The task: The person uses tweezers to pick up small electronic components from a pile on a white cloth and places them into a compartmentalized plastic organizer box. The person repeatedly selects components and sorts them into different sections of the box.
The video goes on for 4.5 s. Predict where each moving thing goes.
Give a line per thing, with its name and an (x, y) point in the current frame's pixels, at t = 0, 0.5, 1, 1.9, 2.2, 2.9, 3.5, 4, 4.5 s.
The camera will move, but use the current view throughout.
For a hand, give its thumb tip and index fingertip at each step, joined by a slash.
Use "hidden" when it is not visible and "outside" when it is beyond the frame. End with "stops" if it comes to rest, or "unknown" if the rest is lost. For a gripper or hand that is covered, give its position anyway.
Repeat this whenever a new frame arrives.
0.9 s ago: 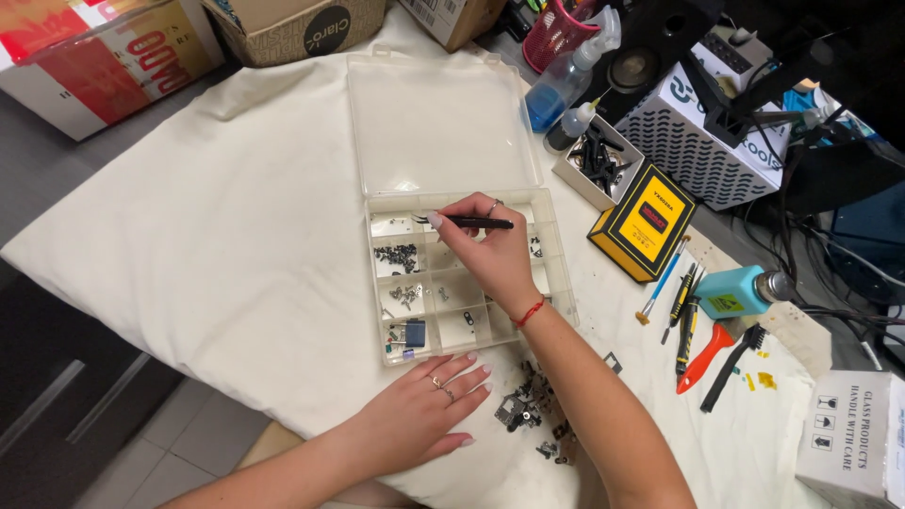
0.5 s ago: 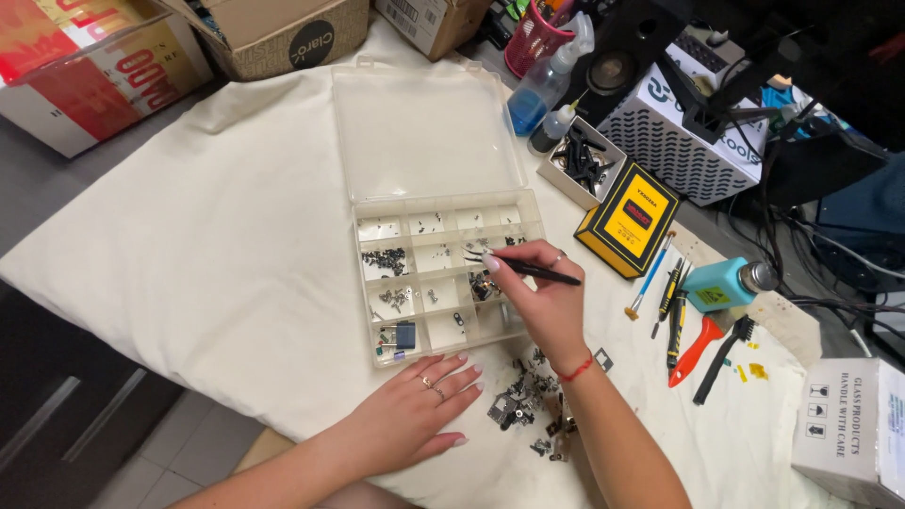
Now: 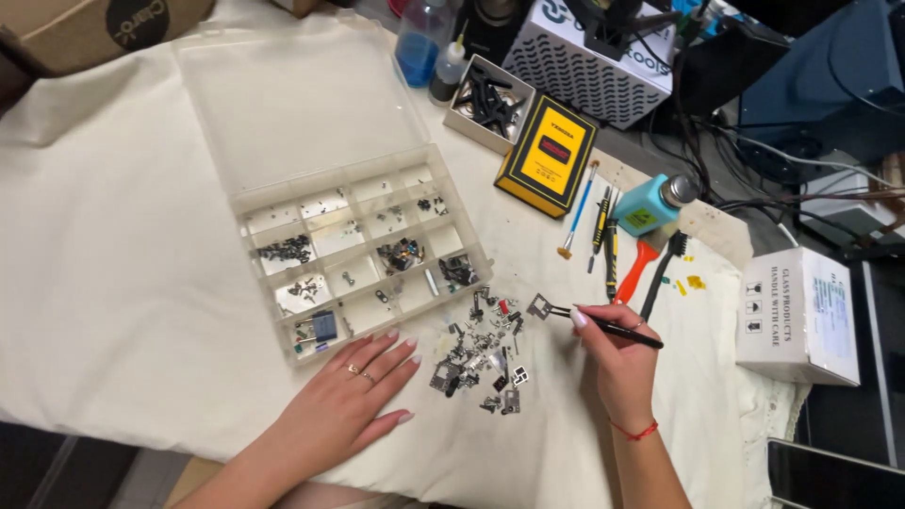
black curved tweezers: (605, 325) (573, 366) (566, 380) (557, 396) stops
right hand: (575, 317)/(579, 313) (546, 365)/(550, 359) (538, 375)/(542, 371) (531, 379)/(540, 387) stops

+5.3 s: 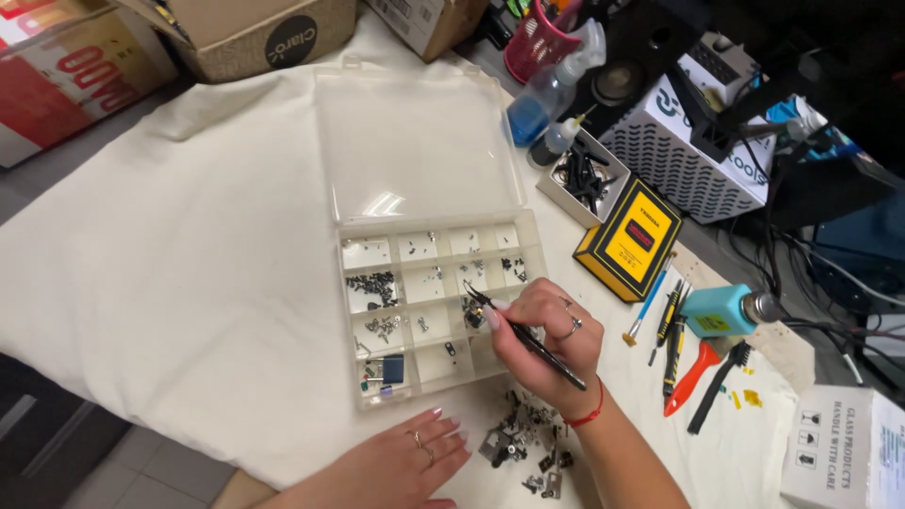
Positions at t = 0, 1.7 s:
black curved tweezers: (525, 335) (555, 327)
right hand: (491, 313)/(508, 326) (522, 312)/(535, 306)

